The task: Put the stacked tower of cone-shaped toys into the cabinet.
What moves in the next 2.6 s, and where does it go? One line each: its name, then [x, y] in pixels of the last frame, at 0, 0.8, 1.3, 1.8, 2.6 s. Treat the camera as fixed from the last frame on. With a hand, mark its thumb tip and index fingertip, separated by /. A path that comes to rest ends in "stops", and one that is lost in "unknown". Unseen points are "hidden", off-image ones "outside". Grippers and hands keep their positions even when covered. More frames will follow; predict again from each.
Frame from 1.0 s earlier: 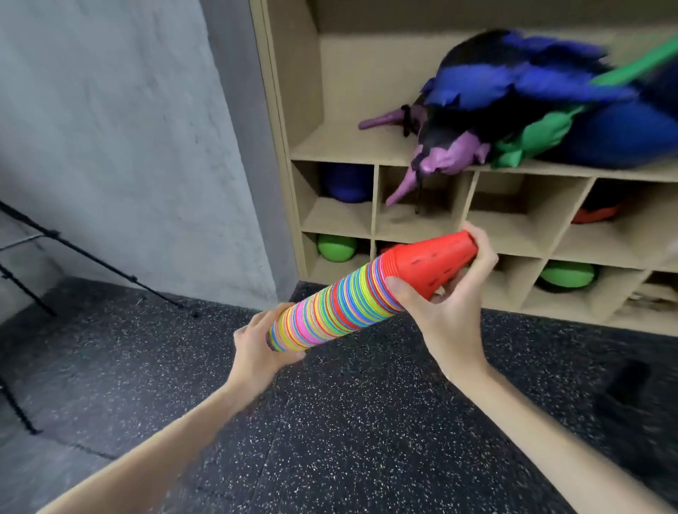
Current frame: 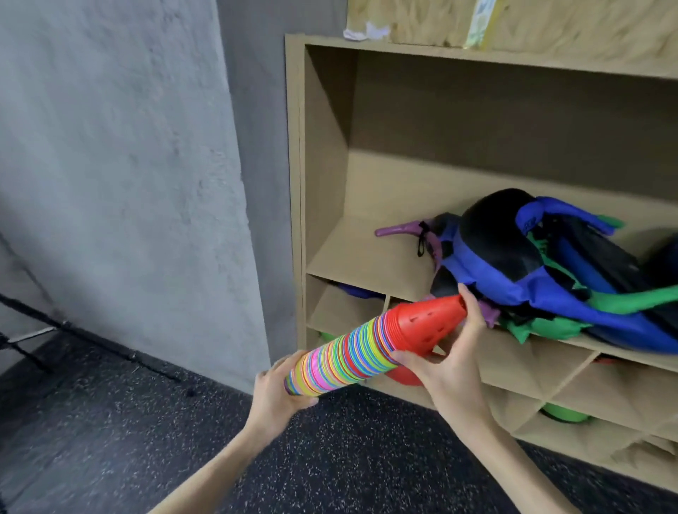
stack of colorful toy cones: [374, 346] [378, 223] [371, 208] [367, 191] [357, 180]
left hand: [318, 409]/[314, 357] [357, 268]/[351, 247] [353, 243]/[349, 231] [359, 226]/[352, 217] [357, 211]/[345, 206]
right hand: [389, 358]/[454, 287] [385, 216]/[403, 181] [374, 199]/[392, 176] [368, 184]/[378, 162] [357, 172]/[364, 151]

